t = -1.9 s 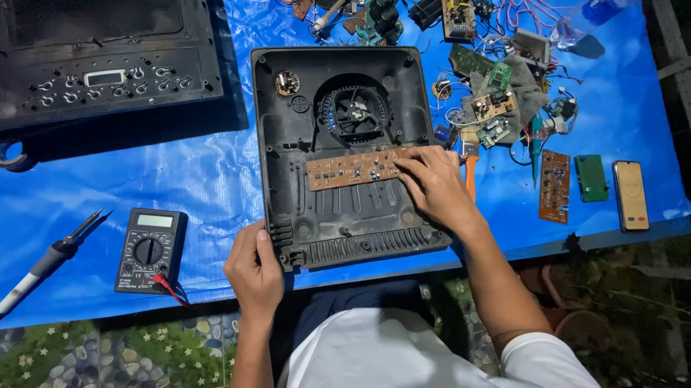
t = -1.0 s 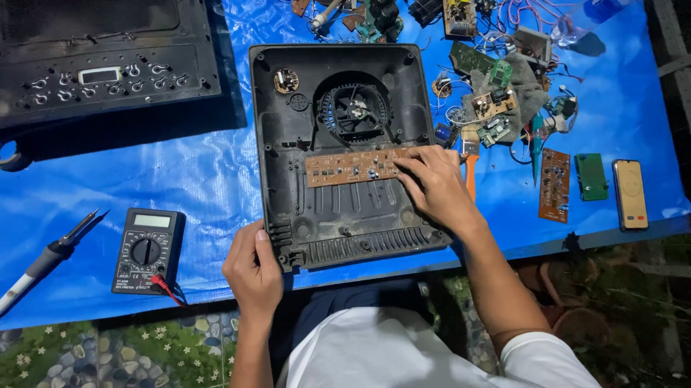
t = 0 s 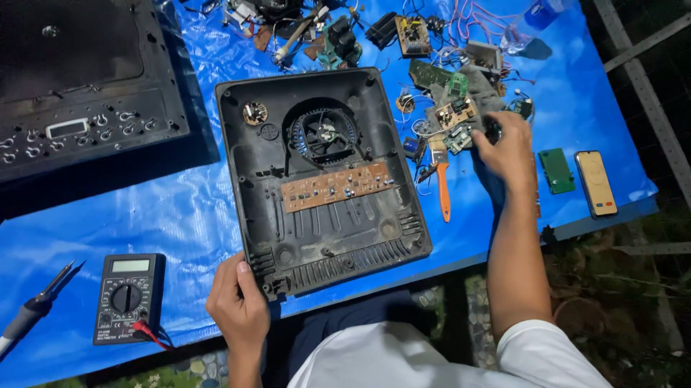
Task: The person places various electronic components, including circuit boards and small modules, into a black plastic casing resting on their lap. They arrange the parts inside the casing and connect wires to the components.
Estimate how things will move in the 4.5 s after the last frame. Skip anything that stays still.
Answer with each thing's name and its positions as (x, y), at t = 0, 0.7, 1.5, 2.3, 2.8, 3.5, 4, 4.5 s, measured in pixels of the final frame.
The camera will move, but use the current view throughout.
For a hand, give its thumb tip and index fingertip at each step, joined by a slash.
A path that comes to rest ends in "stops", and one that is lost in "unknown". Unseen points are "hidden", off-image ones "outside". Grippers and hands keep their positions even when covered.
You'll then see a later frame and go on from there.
small green and silver module: (459, 139) (455, 139) (477, 149) (473, 182) stops
small yellow-tan power board: (456, 113) (456, 113) (456, 113) (456, 113) (454, 108) (479, 96) (550, 87) (501, 177)
left hand: (243, 268)/(248, 253) (242, 266)/(247, 252) (243, 266)/(248, 252) (241, 264)/(247, 254) (239, 265)/(245, 252) (238, 263)/(245, 252) (236, 267)/(242, 254) (252, 284)/(234, 257)
right hand: (477, 134)/(489, 117) (443, 149)/(456, 128) (470, 159)/(483, 140) (497, 167)/(514, 150) (459, 117)/(478, 87) (476, 98)/(484, 80) (554, 91)/(579, 85) (514, 187)/(535, 172)

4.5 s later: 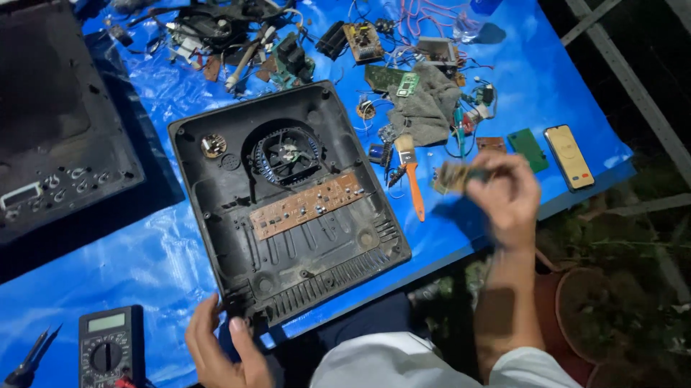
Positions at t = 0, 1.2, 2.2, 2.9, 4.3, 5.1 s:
shorter brown circuit board: (491, 147) (494, 168) (341, 251) stops
small yellow-tan power board: (458, 178) (279, 354) (300, 361) stops
thin white wire: hidden (292, 385) outside stops
left hand: (235, 324)/(214, 300) (243, 368)/(267, 353) (265, 372)/(285, 359) (273, 368)/(287, 354) (268, 368)/(288, 358) (266, 371)/(287, 359)
right hand: (471, 185)/(488, 168) (486, 186)/(518, 173) (373, 266)/(352, 236) (377, 263)/(347, 228) (377, 251)/(368, 222) (382, 233)/(388, 229)

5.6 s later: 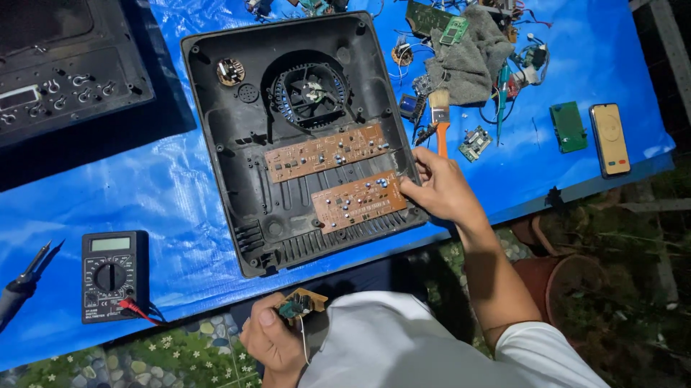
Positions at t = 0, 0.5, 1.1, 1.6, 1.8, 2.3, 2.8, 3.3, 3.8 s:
black plastic casing with fan: (303, 143) (300, 144) (301, 146) (298, 150) (299, 149) (299, 151) (296, 154) stops
right hand: (405, 185)/(401, 173) (404, 184)/(400, 180) (409, 191)/(399, 178) (411, 190)/(402, 177) (414, 197)/(405, 183) (415, 202)/(401, 173) (417, 193)/(409, 169) (397, 221)/(375, 174) (404, 204)/(393, 186)

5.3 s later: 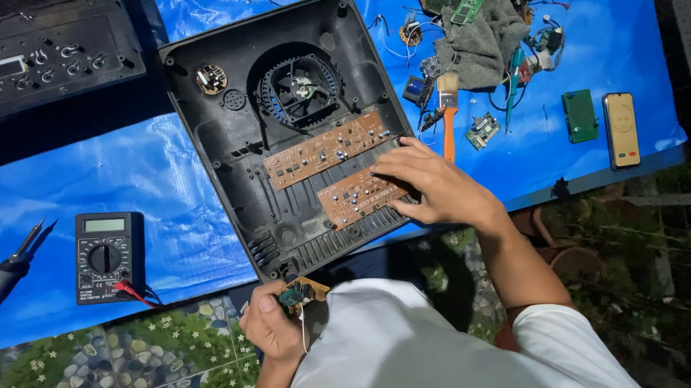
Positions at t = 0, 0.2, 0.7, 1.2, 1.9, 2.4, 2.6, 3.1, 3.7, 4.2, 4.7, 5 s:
small yellow-tan power board: (302, 293) (301, 294) (299, 283) (325, 252) (296, 209) (287, 220) (285, 221) (286, 248) (259, 249) (236, 256) (304, 260) (306, 209)
thin white wire: (303, 329) (304, 329) (307, 322) (356, 268) (343, 247) (347, 245) (347, 246) (354, 242) (320, 225) (519, 110) (478, 97) (478, 97)
left hand: (266, 297)/(287, 285) (266, 299)/(288, 288) (272, 285)/(293, 275) (297, 279)/(313, 273) (275, 284)/(285, 279) (277, 270)/(269, 259) (279, 263)/(254, 243) (296, 251)/(304, 275) (270, 252)/(298, 278) (252, 264)/(257, 254) (312, 261)/(328, 271) (283, 275)/(297, 282)
right hand: (394, 202)/(374, 170) (392, 202)/(372, 169) (363, 252)/(350, 218) (347, 258)/(337, 233) (313, 203)/(297, 183) (300, 207)/(289, 197) (301, 205)/(289, 194) (303, 227)/(298, 213) (326, 230)/(322, 230) (568, 94)/(562, 87) (328, 289)/(308, 252) (325, 227)/(307, 194)

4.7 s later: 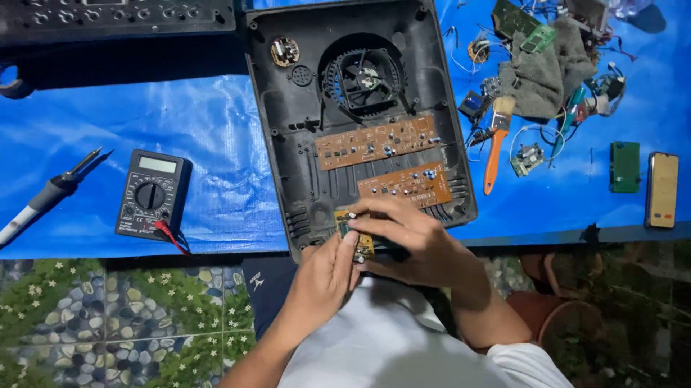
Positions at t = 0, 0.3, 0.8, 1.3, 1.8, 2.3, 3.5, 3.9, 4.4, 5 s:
small yellow-tan power board: (354, 232) (371, 183) (355, 182) (511, 109) (576, 163) (578, 166) hidden (561, 169) stops
grey cloth rag: (548, 72) (548, 72) (548, 72) (548, 72) (548, 72) (548, 72) (565, 49) outside outside (643, 2)
tiny brown circuit module: hidden hidden hidden hidden hidden hidden hidden outside outside (617, 29)
left hand: (353, 238)/(363, 252) (324, 244)/(333, 254) (288, 228)/(269, 202) (290, 219)/(271, 196) (263, 211)/(255, 187) (252, 206)/(250, 180) (248, 201)/(244, 179) (247, 205)/(246, 182) (247, 205)/(247, 183) (261, 211)/(251, 184)
right hand: (362, 268)/(353, 227) (370, 210)/(363, 174) (357, 207)/(345, 172) (504, 128)/(541, 97) (566, 174)/(611, 152) (575, 160)/(610, 140) (583, 69)/(594, 53) outside outside (566, 45)/(582, 29)

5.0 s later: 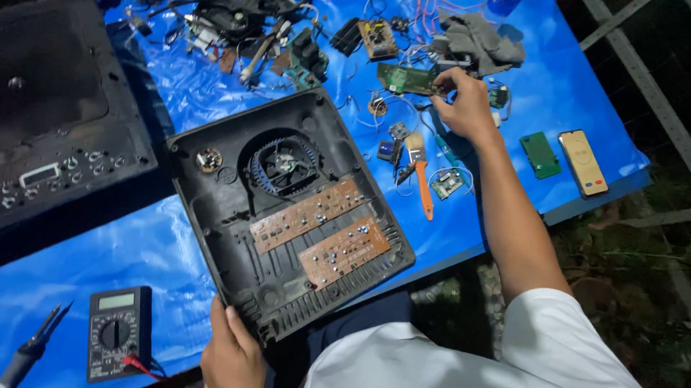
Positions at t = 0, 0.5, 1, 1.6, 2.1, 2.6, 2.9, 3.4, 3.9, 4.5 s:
tiny brown circuit module: (443, 89) (356, 205) (340, 224) (402, 150) (397, 169) (393, 184) stops
blue and yellow component with wires: (389, 151) (389, 151) (389, 151) (389, 151) (383, 156) (425, 132) (429, 147) (409, 193) (367, 243) (378, 248)
left hand: (231, 317)/(217, 295) (230, 317)/(216, 297) (230, 315)/(213, 298) (230, 316)/(216, 294) (228, 316)/(213, 296) (229, 319)/(215, 299) (230, 318)/(215, 298) (242, 319)/(206, 302) (353, 300)/(333, 277) (361, 276)/(363, 279)
right hand: (435, 97)/(439, 85) (365, 210)/(359, 195) (361, 223)/(352, 210) (391, 154)/(396, 140) (389, 172)/(385, 148) (416, 153)/(418, 115) (408, 161)/(415, 140) (398, 214)/(396, 189) (363, 258)/(353, 241) (375, 257)/(367, 245)

